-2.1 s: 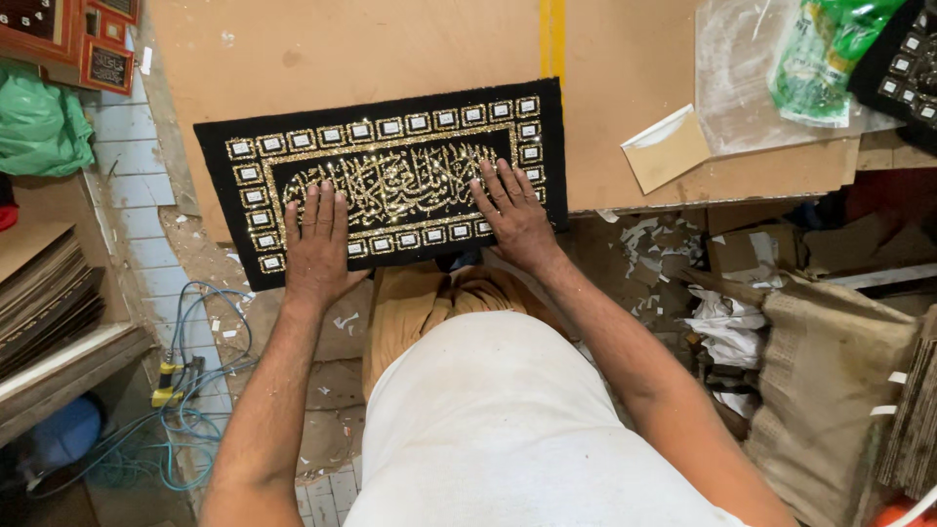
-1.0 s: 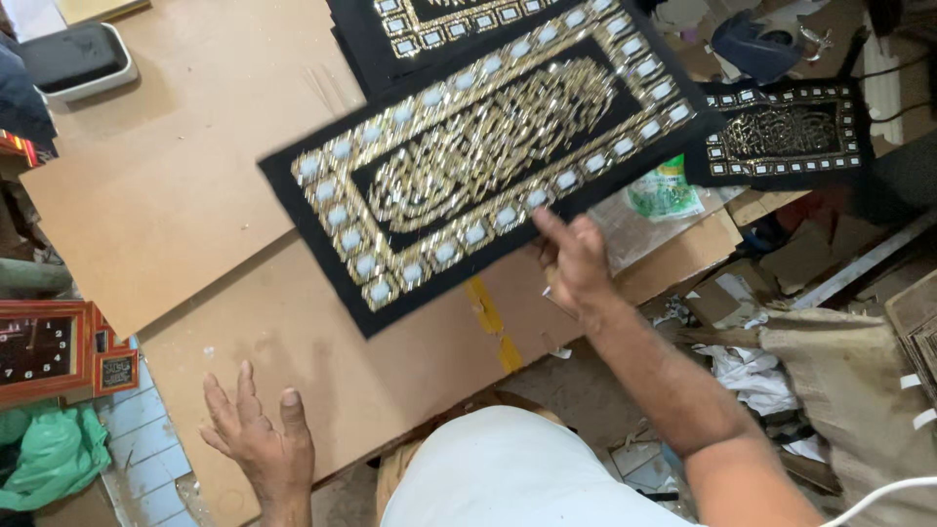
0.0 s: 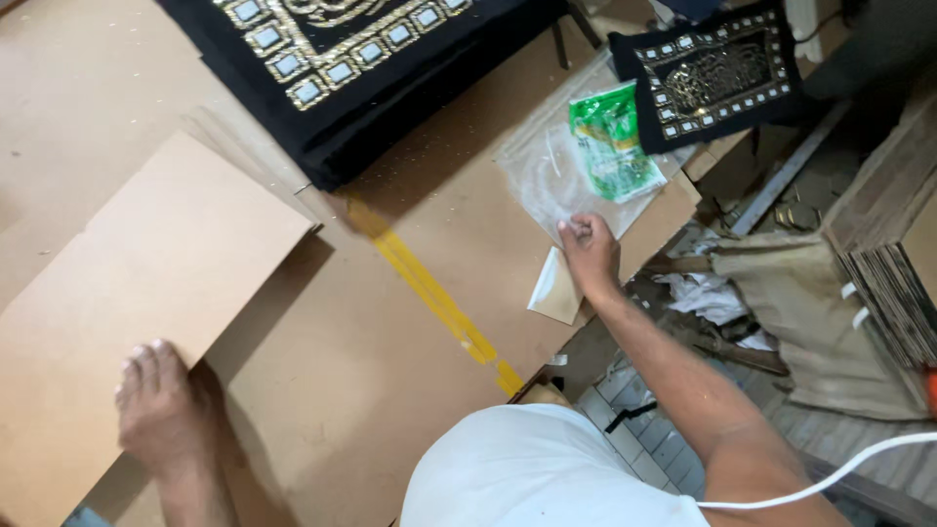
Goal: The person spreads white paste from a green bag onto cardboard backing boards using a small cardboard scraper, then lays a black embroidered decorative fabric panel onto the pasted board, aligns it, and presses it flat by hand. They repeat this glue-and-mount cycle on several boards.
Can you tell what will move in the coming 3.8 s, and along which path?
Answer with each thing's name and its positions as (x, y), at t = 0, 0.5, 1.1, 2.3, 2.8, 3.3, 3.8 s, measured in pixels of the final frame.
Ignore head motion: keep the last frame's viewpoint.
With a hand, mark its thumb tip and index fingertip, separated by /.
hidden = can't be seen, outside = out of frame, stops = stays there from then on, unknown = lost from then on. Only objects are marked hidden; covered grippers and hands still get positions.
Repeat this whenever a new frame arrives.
rectangular brown backing board: (132, 322) (332, 386) (371, 386) (383, 371) stops
small cardboard scraper: (555, 288) (568, 285) (720, 192) (702, 147) (695, 148) (696, 164) (692, 185)
green paste bag: (615, 142) (615, 142) (615, 142) (600, 148) (599, 145) (595, 152) (587, 164)
left hand: (176, 368)/(160, 348) (353, 482)/(339, 432) (431, 388)/(425, 366) (517, 177)/(512, 154) (499, 147)/(495, 127) (490, 153)/(489, 136) (484, 175)/(473, 152)
right hand: (559, 226)/(573, 221) (552, 306)/(588, 264) (716, 200)/(698, 189) (686, 161)/(667, 160) (685, 156)/(670, 155) (690, 175)/(672, 171) (683, 194)/(663, 190)

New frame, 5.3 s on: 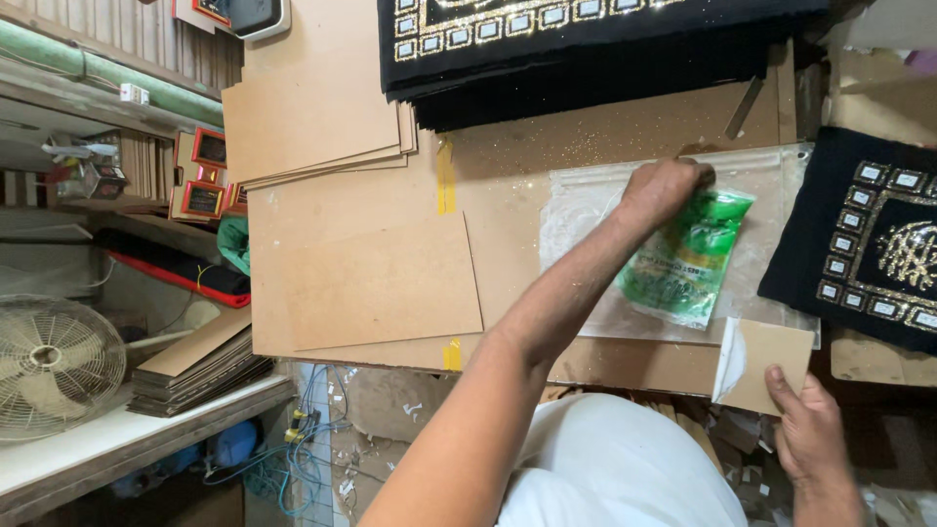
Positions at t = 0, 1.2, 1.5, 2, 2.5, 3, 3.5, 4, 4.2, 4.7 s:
small cardboard scraper: (763, 366) (760, 273) (735, 223) (718, 219) (717, 229) (673, 239) (696, 213) (698, 219) (680, 209) (660, 275)
green paste bag: (685, 252) (705, 251) stops
left hand: (714, 178)/(725, 176) (740, 201)/(763, 132) (752, 208)/(767, 126) (742, 203)/(769, 117) (749, 209)/(778, 91) (751, 206)/(792, 87) (742, 203)/(783, 101) (736, 211)/(790, 98) (711, 203)/(772, 105) (715, 205)/(765, 87)
right hand: (778, 368)/(768, 353) (795, 300)/(779, 272) (765, 231)/(745, 215) (752, 224)/(734, 213) (750, 244)/(733, 228) (701, 263)/(694, 266) (717, 234)/(711, 243) (713, 222)/(709, 214) (705, 206)/(702, 220) (696, 281)/(684, 283)

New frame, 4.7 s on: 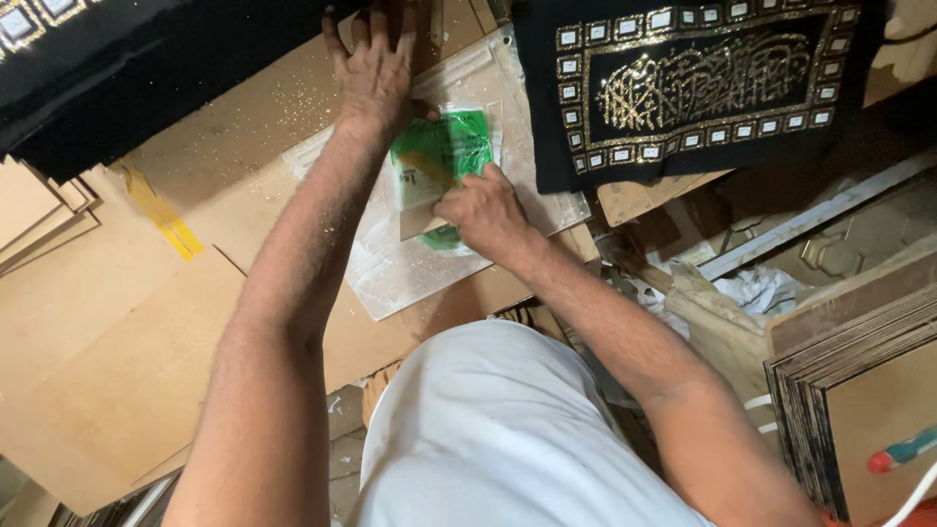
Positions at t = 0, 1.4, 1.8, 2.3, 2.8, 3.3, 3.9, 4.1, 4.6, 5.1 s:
rectangular brown backing board: (154, 369) (154, 369) (154, 369) (154, 369) (176, 361) (154, 391) (165, 406) (171, 403) (166, 421) (118, 414)
small cardboard scraper: (423, 220) (449, 244) (447, 233) (429, 290) (414, 300) (233, 415) (188, 434) (154, 470) (241, 464) (251, 464)
green paste bag: (444, 176) hidden hidden (463, 180) stops
right hand: (456, 209)/(447, 216) (476, 271)/(472, 268) (472, 259)/(468, 253) (461, 297)/(437, 280) (422, 307)/(409, 288) (245, 432)/(244, 413) (216, 456)/(199, 448) (183, 483)/(172, 474) (254, 480)/(255, 462) (273, 487)/(270, 476)

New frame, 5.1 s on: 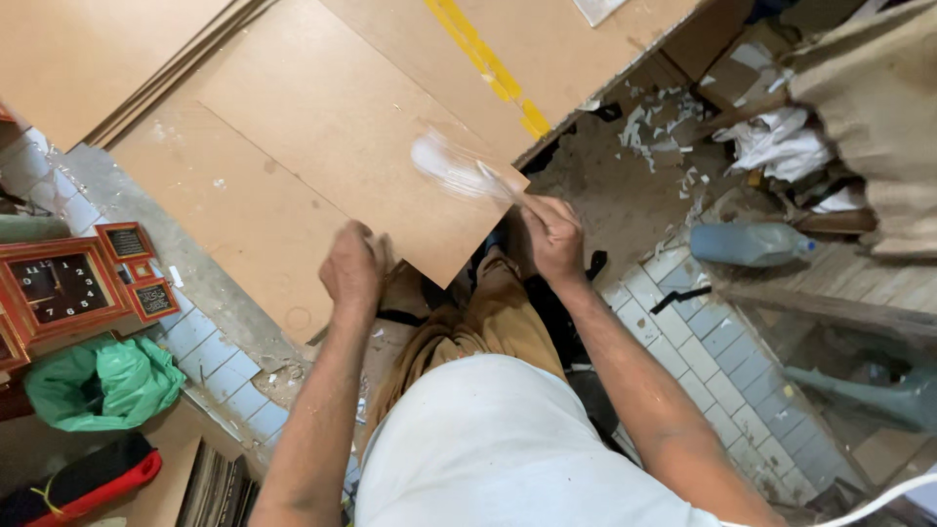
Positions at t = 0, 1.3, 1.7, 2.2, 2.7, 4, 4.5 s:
rectangular brown backing board: (363, 135) (370, 140) (426, 157) (439, 163) (437, 161) (435, 141) (437, 136)
small cardboard scraper: (501, 183) (406, 284) (559, 181) (559, 82) (522, 210) (512, 77) (417, 156)
left hand: (389, 242)/(365, 237) (356, 235)/(332, 196) (425, 250)/(418, 222) (343, 250)/(317, 222) (350, 258)/(301, 198) (343, 246)/(319, 201) (340, 243)/(319, 198)
right hand: (527, 211)/(523, 195) (439, 273)/(438, 271) (577, 185)/(566, 183) (582, 87)/(570, 86) (553, 208)/(532, 198) (504, 74)/(508, 81) (417, 180)/(423, 179)

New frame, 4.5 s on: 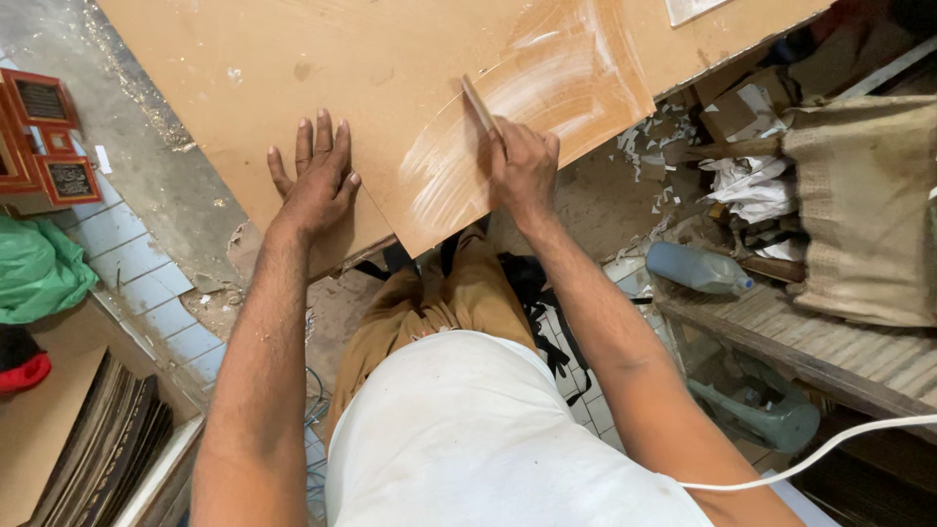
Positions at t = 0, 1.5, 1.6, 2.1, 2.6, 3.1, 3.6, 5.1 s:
rectangular brown backing board: (490, 91) (501, 98) (500, 92) (441, 69) (437, 66) (446, 68) (451, 71) (445, 106)
small cardboard scraper: (480, 110) (512, 246) (493, 239) (589, 195) (489, 272) (461, 234) (510, 190) (565, 84)
left hand: (357, 179)/(346, 123) (384, 201)/(362, 150) (391, 213)/(368, 166) (441, 228)/(425, 241) (422, 204)/(401, 147) (411, 182)/(404, 138) (402, 171)/(396, 127) (397, 225)/(315, 189)
right hand: (473, 137)/(477, 136) (526, 261)/(515, 251) (519, 251)/(505, 242) (592, 217)/(590, 205) (521, 279)/(509, 261) (492, 254)/(487, 245) (528, 214)/(524, 207) (590, 121)/(583, 114)

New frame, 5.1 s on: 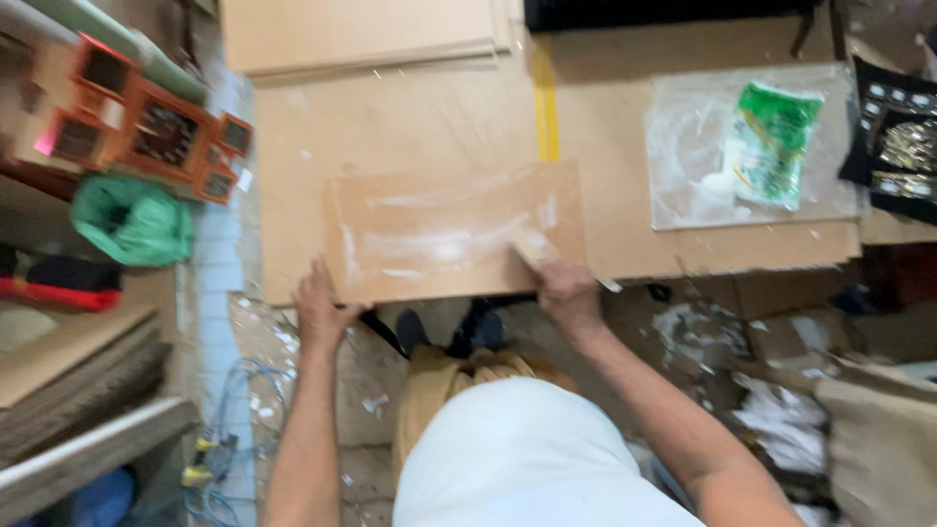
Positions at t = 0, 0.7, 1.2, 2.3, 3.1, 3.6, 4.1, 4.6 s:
small cardboard scraper: (533, 250) (445, 279) (427, 321) (643, 233) (641, 226) stops
black embroidered fabric panel: (900, 142) (900, 142) (900, 142) (900, 142) (881, 176) (909, 181) (914, 150) (794, 271)
left hand: (369, 305)/(316, 254) (369, 310)/(316, 255) (371, 309)/(315, 257) (439, 248)/(429, 240) (567, 261)/(556, 255) (657, 231)/(647, 226) (801, 218)/(789, 211) (844, 206)/(836, 180)
right hand: (546, 285)/(541, 278) (481, 303)/(473, 295) (469, 317)/(460, 311) (645, 255)/(632, 283) (875, 164)/(889, 162) (928, 163)/outside outside (802, 291)/(815, 285)

